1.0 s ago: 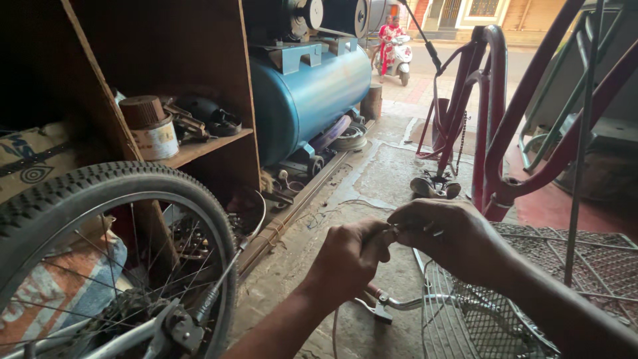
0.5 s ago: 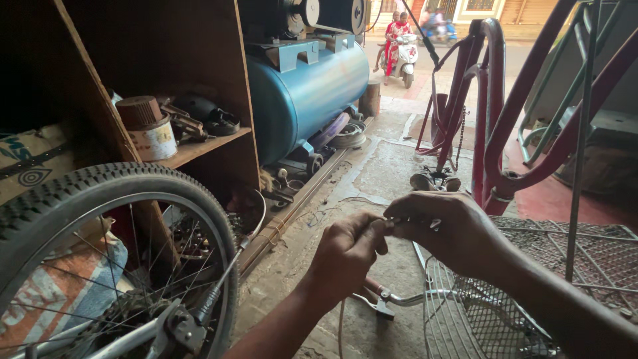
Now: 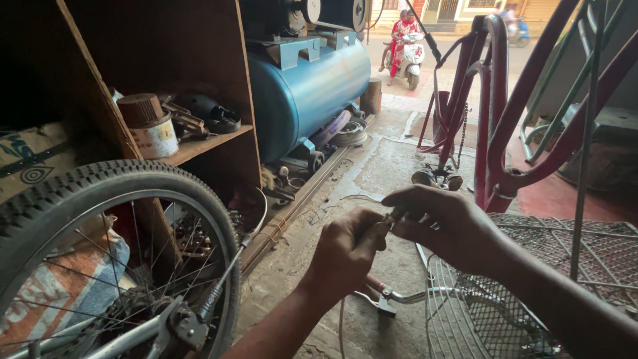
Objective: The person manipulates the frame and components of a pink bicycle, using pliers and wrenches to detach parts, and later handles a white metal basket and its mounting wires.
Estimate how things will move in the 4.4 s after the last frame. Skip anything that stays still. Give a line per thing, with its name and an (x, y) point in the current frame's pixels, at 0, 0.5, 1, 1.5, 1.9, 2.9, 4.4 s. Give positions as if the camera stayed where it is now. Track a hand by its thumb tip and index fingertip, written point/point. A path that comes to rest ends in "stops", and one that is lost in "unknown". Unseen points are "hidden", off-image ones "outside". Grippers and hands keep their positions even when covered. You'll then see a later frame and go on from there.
pink brake cable: (342, 315) (345, 302) (359, 260) (441, 122) outside hidden outside
left hand: (384, 225)/(390, 230) (367, 208)/(378, 214) (353, 173)/(372, 180) (360, 58)/(389, 71) outside unknown
right hand: (396, 230)/(386, 203) (388, 238)/(379, 198) (373, 203)/(376, 144) (389, 66)/(379, 57) outside unknown

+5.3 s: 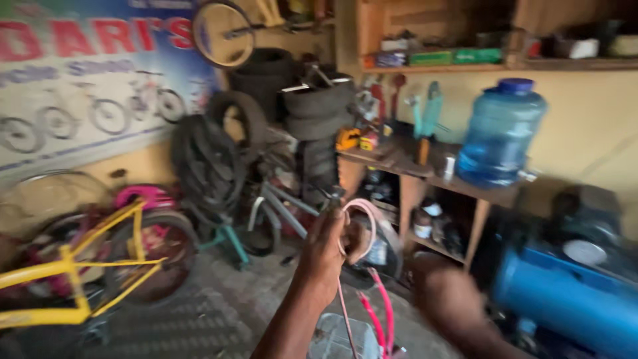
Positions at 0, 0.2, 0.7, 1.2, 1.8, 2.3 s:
pink brake cable: (370, 224) (347, 232) (333, 280) (384, 312) outside outside
left hand: (338, 212)/(350, 217) (343, 239)/(346, 241) (335, 276)/(340, 292) (380, 307)/(388, 316) (402, 351)/outside outside
right hand: (418, 274)/(408, 259) (373, 302)/(365, 289) (326, 299)/(334, 272) (387, 306)/(390, 301) outside/(412, 347) outside

